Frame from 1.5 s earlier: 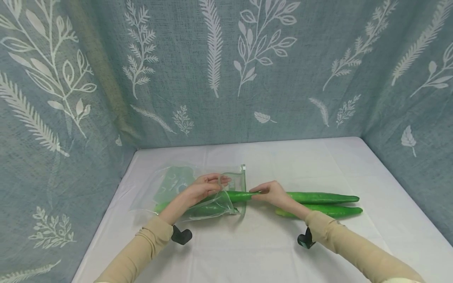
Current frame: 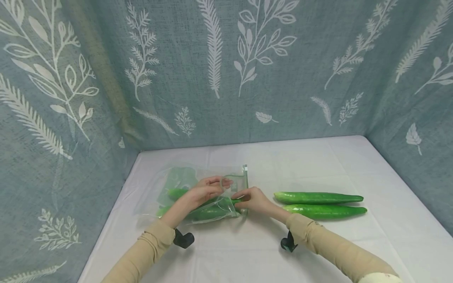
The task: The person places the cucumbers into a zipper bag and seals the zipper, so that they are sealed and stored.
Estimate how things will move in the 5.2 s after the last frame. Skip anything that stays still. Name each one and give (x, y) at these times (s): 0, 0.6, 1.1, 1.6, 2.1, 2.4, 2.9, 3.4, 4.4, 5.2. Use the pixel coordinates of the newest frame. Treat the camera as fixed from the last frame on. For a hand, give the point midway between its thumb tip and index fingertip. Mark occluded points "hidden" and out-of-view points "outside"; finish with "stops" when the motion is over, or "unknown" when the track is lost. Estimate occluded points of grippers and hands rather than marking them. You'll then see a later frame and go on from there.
right hand: (225, 201) (226, 201) (234, 197) (242, 195) (256, 194) (266, 190) (287, 188) (307, 182) (341, 188) (331, 195)

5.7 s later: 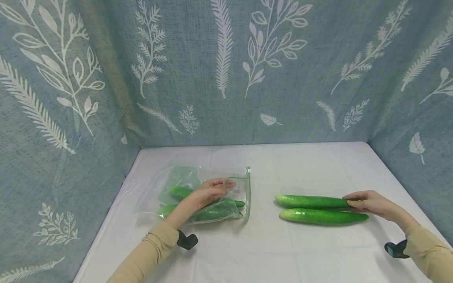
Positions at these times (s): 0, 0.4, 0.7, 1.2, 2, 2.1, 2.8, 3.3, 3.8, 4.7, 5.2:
green cucumber: (319, 203) (319, 203) (317, 202) (316, 198) (316, 184) (315, 182) (305, 178) (290, 187) (275, 191) (252, 193) (239, 192)
right hand: (333, 199) (333, 199) (332, 197) (333, 191) (336, 181) (336, 179) (325, 173) (309, 179) (292, 182) (273, 185) (260, 188)

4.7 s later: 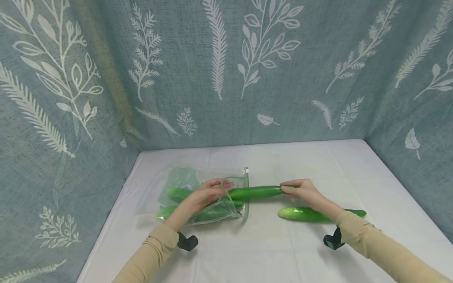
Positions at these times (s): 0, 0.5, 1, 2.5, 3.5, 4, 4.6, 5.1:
green cucumber: (251, 193) (238, 192) (227, 191) (210, 188) stops
right hand: (271, 185) (258, 187) (248, 190) (228, 193) (233, 192) (238, 190) (251, 191) (266, 188)

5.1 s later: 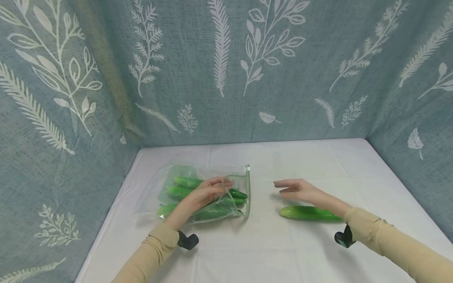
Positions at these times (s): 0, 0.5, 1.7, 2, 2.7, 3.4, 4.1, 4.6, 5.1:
green cucumber: (323, 214) (323, 214) (323, 214) (323, 214) (323, 214) (324, 213) (324, 210) (325, 207) (321, 198)
right hand: (267, 187) (285, 185) (328, 190) (337, 196) (341, 212) (342, 209) (343, 201) (344, 197) (342, 192)

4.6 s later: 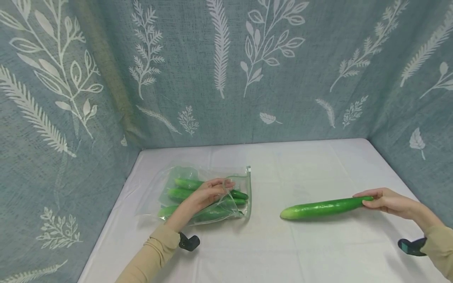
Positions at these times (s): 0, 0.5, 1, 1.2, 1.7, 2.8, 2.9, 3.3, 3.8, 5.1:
green cucumber: (326, 208) (323, 198) (323, 191) (321, 183) (313, 182) (291, 182) (289, 183) (281, 185) (272, 186) (247, 185)
right hand: (346, 198) (343, 193) (345, 186) (343, 180) (335, 180) (307, 178) (306, 179) (296, 180) (287, 181) (260, 187)

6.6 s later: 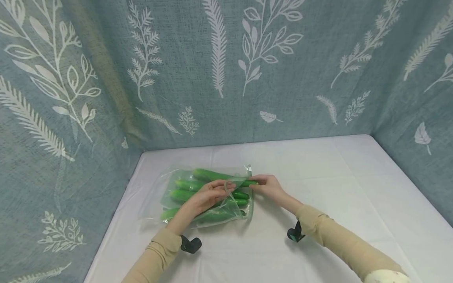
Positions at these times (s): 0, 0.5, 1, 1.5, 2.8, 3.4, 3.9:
clear zipper bag: (200, 196) (200, 196) (202, 197) (203, 202) (205, 202) (218, 201) (240, 198)
green cucumber: (208, 200) (208, 200) (208, 200) (208, 200) (208, 200) (222, 201) (237, 206)
green cucumber: (211, 189) (211, 189) (211, 189) (211, 189) (211, 189) (221, 192) (234, 194)
left hand: (221, 186) (221, 187) (223, 189) (231, 189) (243, 165) (235, 155) (219, 140)
right hand: (239, 181) (236, 183) (245, 185) (253, 203) (235, 242) (255, 224) (288, 186)

